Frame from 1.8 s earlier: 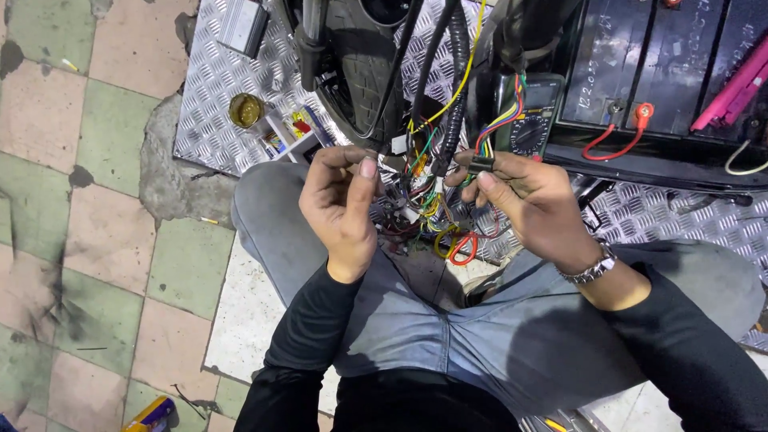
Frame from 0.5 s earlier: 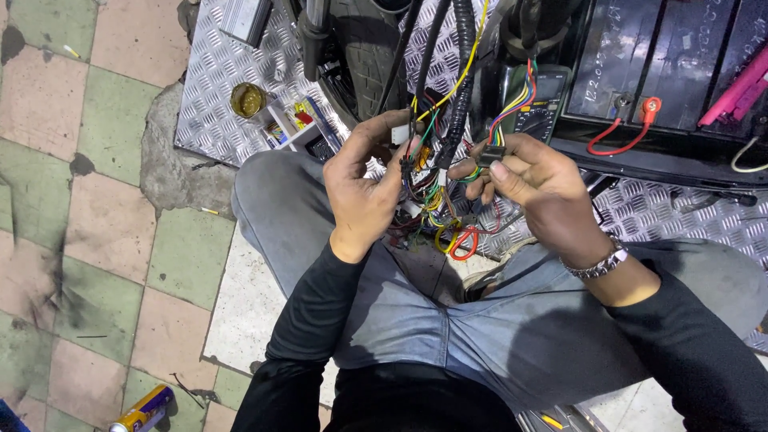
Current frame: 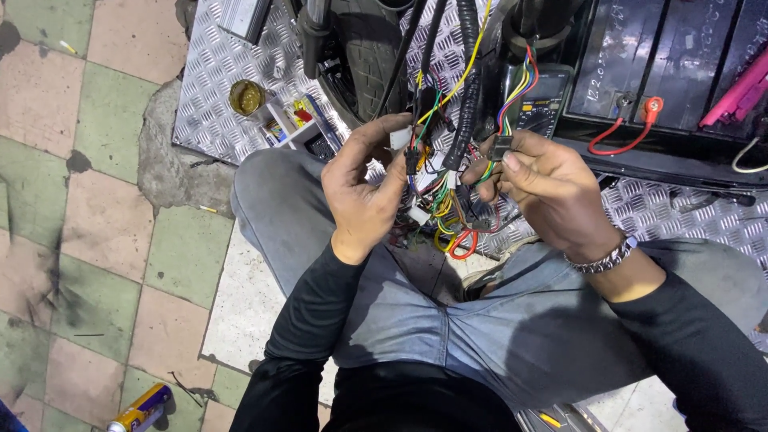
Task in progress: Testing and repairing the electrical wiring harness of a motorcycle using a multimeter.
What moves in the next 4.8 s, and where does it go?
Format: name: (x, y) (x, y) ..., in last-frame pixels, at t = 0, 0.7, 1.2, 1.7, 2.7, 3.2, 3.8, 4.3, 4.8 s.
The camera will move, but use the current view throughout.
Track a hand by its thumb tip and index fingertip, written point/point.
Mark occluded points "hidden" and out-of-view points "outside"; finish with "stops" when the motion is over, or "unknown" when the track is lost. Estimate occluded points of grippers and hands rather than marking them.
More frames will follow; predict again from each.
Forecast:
multicolored wire bundle with black connector: (503, 131) (502, 130) (494, 139) (491, 141) (489, 136) (489, 136) (489, 136) (489, 136) (482, 127)
wire harness with white connector: (401, 139) (401, 139) (403, 140) (407, 147) (395, 146) (408, 131) (437, 133) (431, 125) (406, 138)
long yellow wire: (469, 66) (469, 65) (465, 67) (460, 64) (472, 54) (515, 19) (523, 26) (525, 42) (544, 9)
left hand: (418, 145)/(403, 122) (417, 146)/(404, 121) (417, 145)/(404, 122) (419, 147)/(407, 127) (417, 116)/(421, 104) (438, 103)/(429, 87) (463, 85)/(472, 73) (445, 83)/(437, 98) (389, 107)/(389, 87)
right hand: (510, 156)/(488, 145) (509, 160)/(488, 146) (496, 165)/(477, 150) (496, 165)/(476, 148) (515, 139)/(545, 102) (470, 86)/(455, 95) (498, 79)/(487, 90) (602, 13)/outside (529, 88)/(522, 80)

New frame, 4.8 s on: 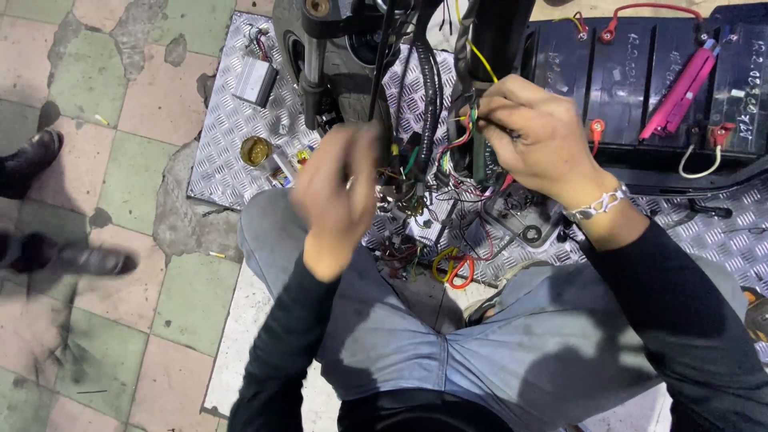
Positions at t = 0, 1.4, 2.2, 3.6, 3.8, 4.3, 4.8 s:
multicolored wire bundle with black connector: (449, 154) (452, 144) (444, 141) (460, 151) (459, 151) (458, 149) (467, 137)
left hand: (369, 139)/(368, 124) (432, 175)/(440, 151) (440, 185)/(449, 170) (445, 181)/(442, 163) (444, 180)/(440, 159) (443, 179)/(439, 155) (454, 168)/(451, 152)
right hand: (487, 122)/(479, 116) (459, 164)/(453, 148) (452, 159)/(452, 151) (465, 162)/(467, 150) (465, 162)/(470, 151) (464, 158)/(463, 143) (461, 153)/(483, 151)

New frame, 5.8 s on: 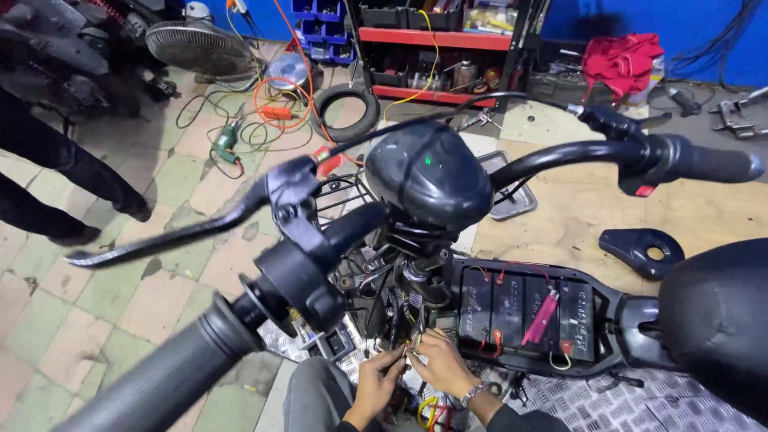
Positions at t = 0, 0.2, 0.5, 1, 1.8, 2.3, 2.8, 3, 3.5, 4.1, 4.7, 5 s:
multicolored wire bundle with black connector: (412, 346) (410, 361) (411, 393) (424, 338) (427, 325) (429, 318) (428, 315) (428, 322) (424, 322) hidden hidden hidden
left hand: (401, 364)/(405, 351) (400, 380)/(404, 365) (403, 413)/(408, 397) (418, 347)/(422, 344) (423, 317)/(427, 316) (427, 319)/(429, 318) (427, 318)/(428, 317) (426, 317)/(425, 314) (427, 307)/(422, 304) (437, 307)/(426, 305) (430, 304)/(428, 310) (421, 302)/(417, 295)
right hand: (412, 356)/(411, 355) (412, 369)/(412, 369) (413, 404)/(413, 402) (423, 343)/(423, 341) (430, 325)/(437, 322) (430, 319)/(440, 324) (432, 312)/(433, 316) (432, 320)/(439, 320) (437, 328)/(438, 328) (435, 300)/(443, 299) (440, 298)/(447, 302) (445, 287)/(450, 293)

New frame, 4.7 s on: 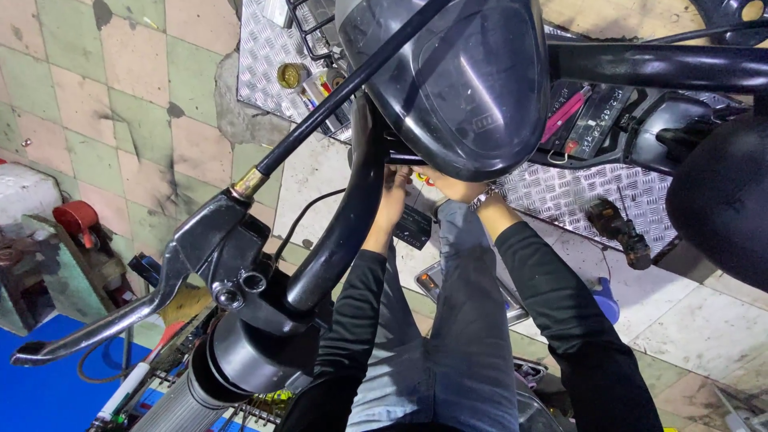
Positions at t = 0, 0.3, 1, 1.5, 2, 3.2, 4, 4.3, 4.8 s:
left hand: (407, 166)/(406, 171) (392, 185)/(394, 154) (417, 176)/(416, 180) (415, 175)/(417, 183) (423, 180)/(429, 189) (430, 180)/(427, 184) (422, 179)/(430, 185) (426, 176)/(420, 178) (443, 181)/(443, 196)

